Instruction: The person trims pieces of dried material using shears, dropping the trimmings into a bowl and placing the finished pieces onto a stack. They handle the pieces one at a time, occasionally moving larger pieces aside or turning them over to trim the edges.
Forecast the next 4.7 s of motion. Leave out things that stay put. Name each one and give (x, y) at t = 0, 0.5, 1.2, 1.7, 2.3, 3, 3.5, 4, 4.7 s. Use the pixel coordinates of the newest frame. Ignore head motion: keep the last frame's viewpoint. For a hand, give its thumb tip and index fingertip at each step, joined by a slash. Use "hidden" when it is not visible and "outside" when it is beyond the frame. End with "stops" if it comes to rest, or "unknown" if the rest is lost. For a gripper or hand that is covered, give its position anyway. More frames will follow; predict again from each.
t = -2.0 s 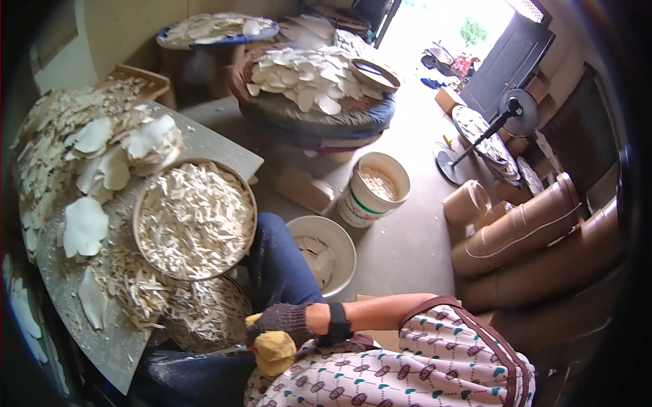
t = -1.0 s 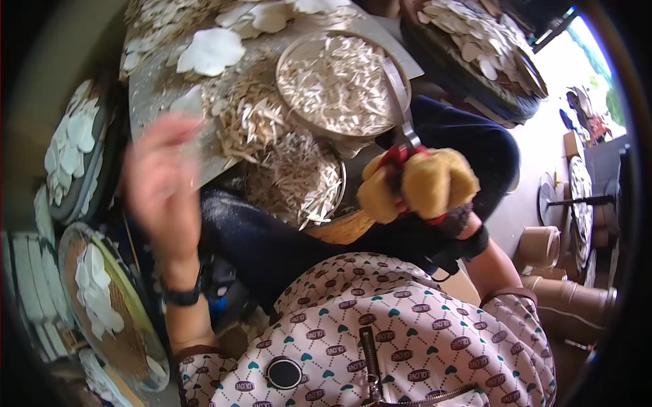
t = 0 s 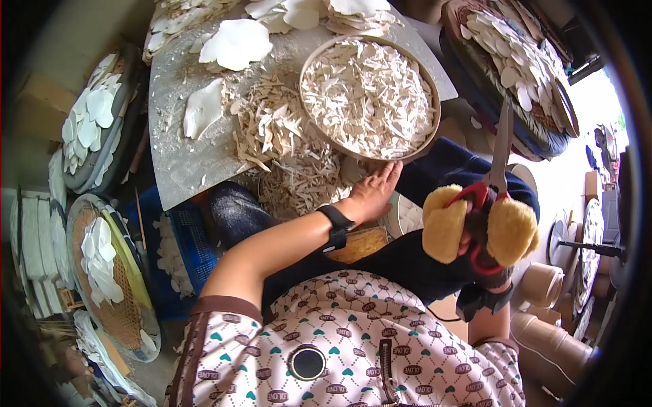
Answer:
red-handled shears with yellow padding: (496, 183) (469, 199) (402, 153) (372, 154) (358, 143) (365, 156) (366, 154) (359, 161) (362, 165)
large white slice with scalloped edge: (236, 44) (236, 44) (236, 44) (237, 42) (232, 36) (207, 47) (192, 68) stops
bunch of overlapping white slices: (288, 11) (288, 11) (288, 11) (288, 11) (288, 11) (288, 11) (288, 11) (295, 20) (257, 55)
left hand: (391, 205)/(397, 162) (398, 196)/(408, 174) (351, 207)/(356, 192) (221, 55)/(225, 65) (214, 55)/(217, 58) (192, 56)/(190, 54) (250, 30)/(247, 22) (302, 19)/(279, 12) (252, 41)/(240, 26)
right hand: (468, 213)/(445, 211) (483, 237)/(458, 228) (405, 192)/(395, 178) (379, 190)/(364, 172) (364, 168)/(352, 157) (371, 188)/(357, 174) (383, 173)/(363, 167) (369, 175)/(357, 172) (376, 182)/(361, 177)

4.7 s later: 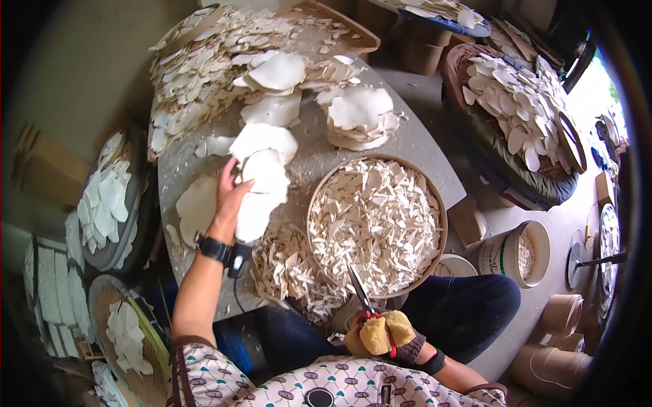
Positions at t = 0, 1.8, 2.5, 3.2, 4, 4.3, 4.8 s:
red-handled shears with yellow padding: (369, 310) (387, 330) (381, 306) (381, 314) stops
bunch of overlapping white slices: (261, 175) (227, 202) stops
broad white slice: (360, 108) (360, 108) (368, 104) (317, 94) (239, 170) stops
thick stack of white slices: (360, 132) (360, 132) (360, 132) (360, 132) (363, 116) (360, 116) (347, 94)
left hand: (252, 181)/(238, 158) outside (358, 142)/(373, 104) (293, 117)/(290, 109) (373, 148)/(381, 101) (369, 136)/(372, 97) (331, 113)/(332, 95)
right hand: (381, 325)/(368, 320) (407, 339)/(388, 337) (396, 315)/(381, 312) (396, 324)/(379, 321) (390, 326)/(378, 323) (383, 331)/(375, 326) (384, 331)/(376, 324)

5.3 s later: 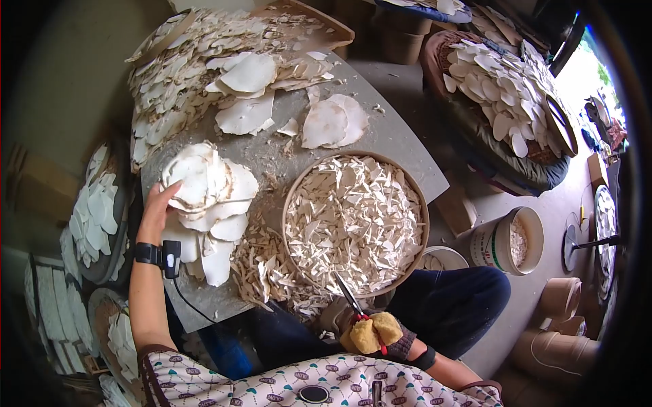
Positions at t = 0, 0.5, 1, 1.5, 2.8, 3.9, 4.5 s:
red-handled shears with yellow padding: (361, 315) (366, 310) (360, 311) (322, 325) (268, 318) (263, 311) (268, 311)
oval white slice with brown patch: (324, 124) (325, 124) (281, 128) (205, 257) (212, 271) (253, 272) (254, 271)
large rounded white slice: (352, 117) (352, 117) (304, 121) (209, 257) stops
left hand: (177, 183)/(168, 173) (320, 128)/(303, 126) (272, 134)/(263, 126) (189, 275)/(177, 260) (203, 297)/(197, 284) (228, 292)/(228, 280) (235, 295)/(226, 287)
right hand: (372, 329)/(361, 324) (369, 327)/(362, 324) (371, 321)/(359, 319) (333, 340)/(320, 334) (287, 327)/(271, 323) (268, 325)/(260, 321) (271, 332)/(264, 323)

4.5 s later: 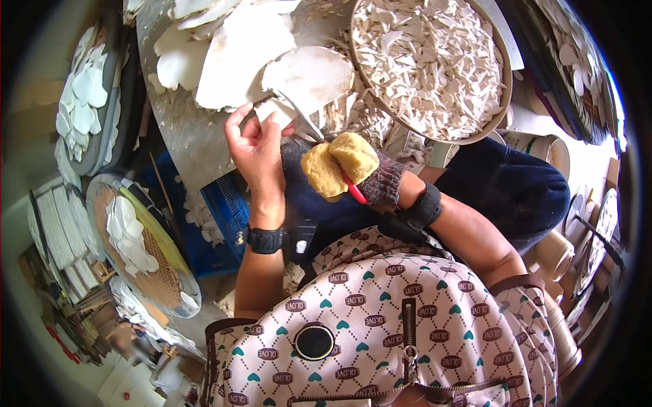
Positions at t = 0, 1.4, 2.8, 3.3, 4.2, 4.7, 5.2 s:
red-handled shears with yellow padding: (323, 140) (333, 145) (349, 157) (337, 152) stops
oval white slice with brown patch: (307, 80) (312, 78) (259, 79) (319, 85) (323, 84) stops
left hand: (274, 115)/(257, 105) (283, 109)/(279, 98) (259, 109)/(253, 98) (290, 113)/(282, 94) (283, 111)/(278, 100) (288, 114)/(281, 100) (291, 114)/(284, 101)
right hand: (324, 175)/(313, 161) (334, 179)/(322, 165) (362, 170)/(344, 171) (345, 164)/(329, 172) (331, 167)/(325, 170) (334, 184)/(325, 170) (335, 186)/(328, 173)

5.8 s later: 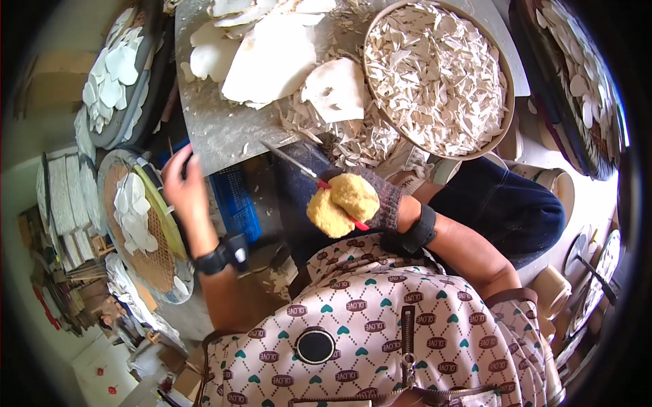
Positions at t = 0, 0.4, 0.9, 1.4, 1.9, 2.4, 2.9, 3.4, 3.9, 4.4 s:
red-handled shears with yellow padding: (320, 183) (343, 200) (326, 218) (340, 210) (349, 194) (349, 172) (352, 168) (354, 170) (356, 180) (351, 162)
oval white slice with brown patch: (334, 90) (334, 91) (216, 257) hidden hidden hidden hidden hidden hidden hidden
large rounded white slice: (270, 60) (270, 60) (270, 60) (270, 60) (295, 75) (308, 87) (330, 100) (327, 104) (312, 111) (265, 84)
left hand: (198, 157)/(191, 148) (308, 96)/(297, 90) (230, 265)/(231, 262) (220, 132)/(221, 123) (237, 106)/(240, 95) (289, 135)/(268, 113) (306, 145)/(281, 123) (268, 107)/(267, 92) (275, 91)/(279, 92) (245, 109)/(242, 100)
right hand: (332, 215)/(323, 198) (350, 233)/(340, 209) (345, 253)/(329, 221) (354, 244)/(342, 219) (355, 222)/(346, 203) (362, 188)/(348, 186) (363, 182)/(346, 178) (365, 188)/(348, 185) (366, 213)/(358, 195) (359, 178)/(349, 183)

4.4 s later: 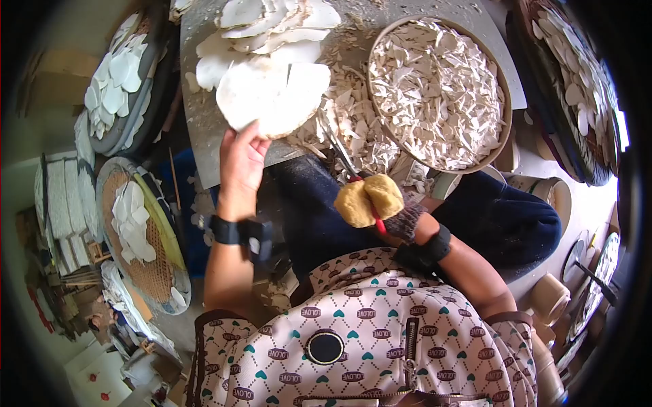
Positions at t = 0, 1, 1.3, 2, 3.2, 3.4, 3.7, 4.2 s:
red-handled shears with yellow padding: (356, 177) (349, 167) (349, 157) (335, 191) (383, 169) (384, 163) (376, 172) (380, 170)
large rounded white slice: (271, 98) (289, 121) (276, 128) hidden hidden hidden hidden hidden
rectangular white piece: hidden (331, 96) (332, 98) (332, 98) (307, 111) (329, 130) (335, 124) (342, 126)
left hand: (252, 122)/(249, 113) (299, 146)/(277, 134) (288, 151)/(267, 137) (225, 292)/(231, 284) (281, 129)/(287, 117) (321, 132)/(306, 109) (337, 128)/(311, 102) (345, 129)/(324, 101)
right hand: (363, 193)/(353, 197) (350, 186)/(339, 182) (350, 191)/(342, 178) (346, 209)/(337, 212) (391, 184)/(380, 179) (392, 179)/(379, 177) (372, 193)/(363, 187) (372, 205)/(368, 192)

